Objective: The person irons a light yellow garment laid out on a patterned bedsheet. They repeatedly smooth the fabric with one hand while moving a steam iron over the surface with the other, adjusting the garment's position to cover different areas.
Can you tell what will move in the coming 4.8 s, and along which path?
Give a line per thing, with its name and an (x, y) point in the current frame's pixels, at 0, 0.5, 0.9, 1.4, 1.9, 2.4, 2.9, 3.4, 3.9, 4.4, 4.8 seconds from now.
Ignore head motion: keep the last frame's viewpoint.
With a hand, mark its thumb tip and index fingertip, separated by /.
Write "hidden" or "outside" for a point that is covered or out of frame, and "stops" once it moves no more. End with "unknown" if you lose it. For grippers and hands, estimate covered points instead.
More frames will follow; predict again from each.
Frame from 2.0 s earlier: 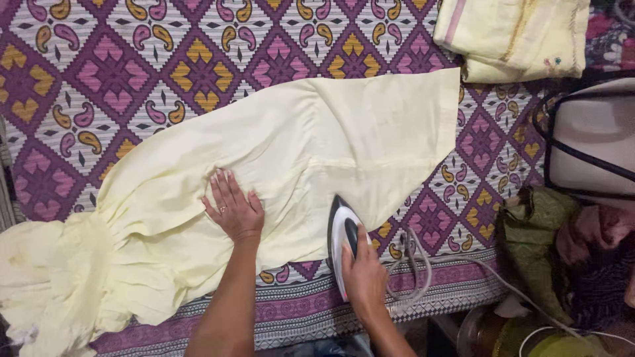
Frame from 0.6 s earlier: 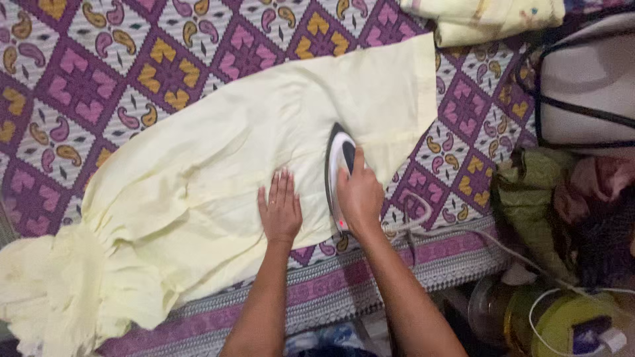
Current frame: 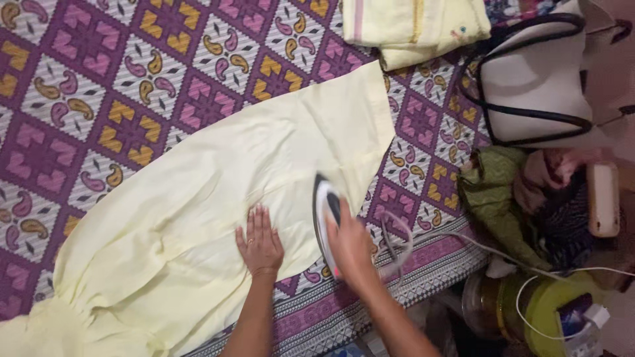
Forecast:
white and black electric iron: (330, 223) (330, 144) (343, 194) (349, 173) (348, 168) (363, 217) (364, 187) (362, 165) (350, 212) (304, 211) (272, 208)
left hand: (273, 230)/(264, 209) (271, 229)/(263, 209) (271, 228)/(263, 209) (272, 229)/(265, 210) (274, 231)/(265, 212) (273, 229)/(264, 210) (272, 231)/(264, 212) (272, 229)/(264, 209) (262, 228)/(255, 207) (226, 286)/(211, 275) (136, 308)/(122, 301)
right hand: (331, 219)/(345, 198) (326, 132)/(346, 117) (339, 189)/(357, 170) (346, 165)/(366, 149) (348, 156)/(366, 143) (367, 213)/(386, 199) (368, 178)/(389, 163) (365, 150)/(388, 136) (350, 204)/(360, 179) (296, 200)/(300, 176) (260, 197)/(265, 171)

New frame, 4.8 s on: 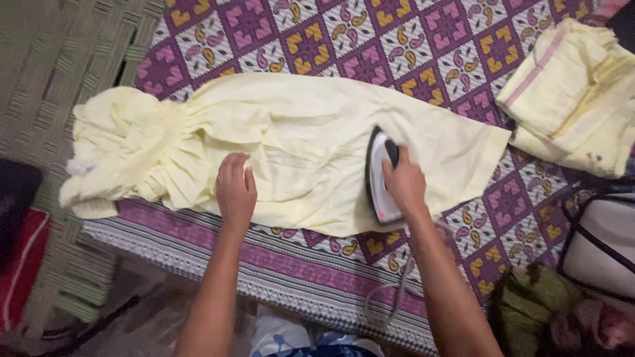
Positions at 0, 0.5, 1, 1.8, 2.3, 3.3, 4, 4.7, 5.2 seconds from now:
white and black electric iron: (384, 176) (365, 183) (357, 154) (349, 153) (351, 194) (354, 184) (362, 123) (350, 121) (346, 110)
light yellow garment: (280, 151) (285, 160) (282, 159) (275, 163) (268, 172) (280, 168) (283, 166) (284, 166) (287, 177)
left hand: (249, 169)/(246, 156) (198, 103)/(186, 89) (187, 76)/(188, 79) (249, 72)/(233, 63) (377, 87)/(371, 83) (257, 82)/(250, 72) (235, 71)/(228, 75) (207, 79)/(200, 85) (204, 81)/(207, 91)
right hand: (384, 160)/(400, 145) (371, 170)/(392, 160) (362, 137)/(384, 128) (355, 137)/(377, 129) (353, 188)/(372, 178) (358, 175)/(377, 163) (365, 105)/(386, 94) (347, 109)/(364, 92) (349, 117)/(344, 92)

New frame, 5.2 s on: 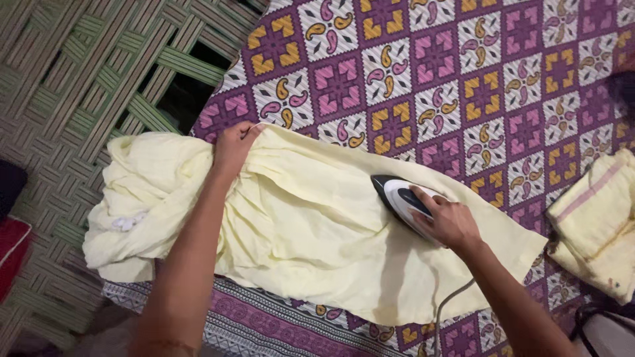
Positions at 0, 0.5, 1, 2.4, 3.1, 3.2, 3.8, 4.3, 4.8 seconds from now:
white and black electric iron: (411, 205) (357, 174) (315, 158) (338, 170) (399, 214) (407, 224) (398, 223) (341, 200) (302, 181)
left hand: (261, 128)/(259, 137) (261, 128)/(261, 133) (263, 129)/(261, 134) (258, 122)/(256, 131) (249, 147)/(237, 142) (244, 145)/(235, 144) (240, 138)/(238, 140) (239, 138)/(234, 136) (235, 137)/(231, 134)
right hand: (412, 214)/(413, 185) (354, 187)/(348, 157) (300, 171)/(292, 141) (326, 178)/(324, 149) (401, 217)/(407, 190) (410, 230)/(417, 204) (395, 236)/(395, 208) (335, 208)/(336, 179) (289, 187)/(289, 158)

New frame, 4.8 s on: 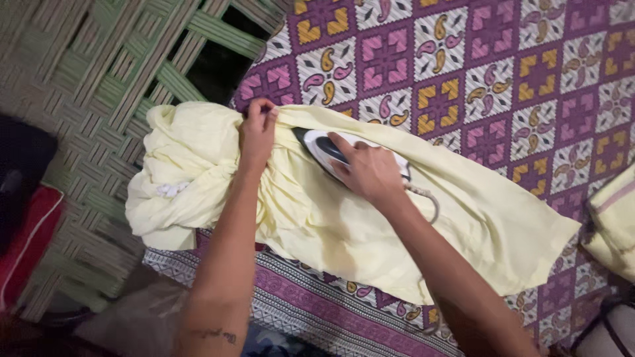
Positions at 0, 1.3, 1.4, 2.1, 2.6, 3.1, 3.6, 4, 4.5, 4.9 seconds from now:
white and black electric iron: (346, 159) (458, 287) (456, 286) (445, 276) (456, 260) (462, 241) (425, 313) (429, 264) (409, 270) (385, 304)
light yellow garment: (333, 202) (333, 183) stops
left hand: (275, 109)/(269, 106) (313, 176)/(306, 149) (326, 192)/(319, 163) (326, 202)/(316, 180) (324, 206)/(313, 182) (325, 205)/(315, 184) (326, 207)/(316, 185) (326, 206)/(315, 185) (325, 202)/(313, 181) (321, 203)/(307, 181)
right hand: (333, 164)/(333, 134) (460, 281)/(477, 267) (460, 280)/(477, 267) (454, 278)/(466, 262) (467, 254)/(485, 242) (473, 230)/(494, 219) (431, 309)/(447, 295) (438, 257)/(455, 244) (419, 261)/(441, 249) (395, 296)/(418, 284)

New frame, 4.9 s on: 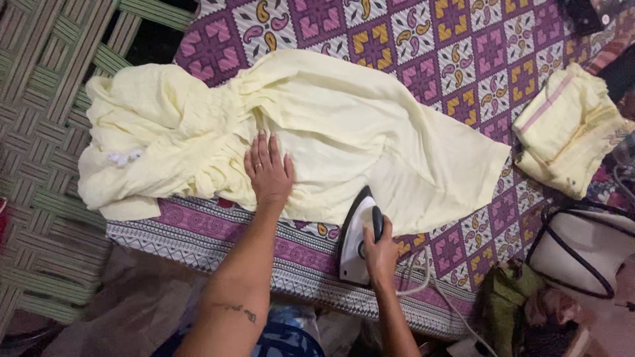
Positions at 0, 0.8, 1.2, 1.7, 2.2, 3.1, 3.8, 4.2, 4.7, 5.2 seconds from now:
white and black electric iron: (359, 237) (370, 199) (369, 193) (356, 237) (363, 183) (353, 173) (356, 147) (336, 127) (299, 106) (273, 103)
light yellow garment: (296, 141) (296, 141) (296, 141) (291, 137) (290, 139) (288, 137) (283, 145) (282, 144) (277, 145) (271, 146)
left hand: (287, 156)/(271, 135) (287, 161)/(273, 141) (287, 155)/(271, 134) (266, 122)/(266, 109) (258, 84)/(254, 73) (235, 103)/(222, 91) (218, 86)/(209, 82) (211, 89)/(203, 75) (211, 85)/(201, 73) (207, 110)/(173, 83)
right hand: (366, 227)/(385, 215) (378, 188)/(395, 178) (374, 182)/(393, 171) (360, 225)/(375, 212) (369, 171)/(386, 158) (359, 161)/(376, 147) (355, 158)/(355, 129) (330, 140)/(326, 110) (285, 119)/(278, 92) (253, 115)/(248, 84)

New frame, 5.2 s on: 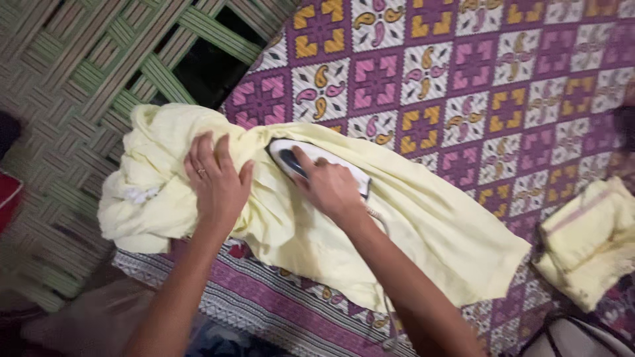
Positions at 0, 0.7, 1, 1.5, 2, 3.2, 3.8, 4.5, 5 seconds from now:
white and black electric iron: (316, 170) (365, 239) (380, 265) (377, 264) (337, 218) (312, 201) (365, 259) (286, 195) (285, 188)
light yellow garment: (303, 203) (312, 204) (312, 204) (316, 206) (317, 205) (314, 200) (311, 197) (319, 200) (313, 196)
left hand: (250, 163)/(224, 136) (255, 194)/(244, 167) (268, 189)/(279, 169) (241, 190)/(248, 182) (237, 175)/(236, 158) (238, 166)/(237, 156) (234, 163)/(231, 152) (236, 164)/(232, 154) (223, 171)/(199, 159)
right hand: (294, 178)/(296, 146) (362, 237)/(372, 212) (380, 265)/(391, 241) (376, 273)/(385, 248) (329, 227)/(337, 200) (306, 204)/(317, 178) (361, 267)/(372, 243) (268, 199)/(280, 169) (267, 190)/(281, 164)

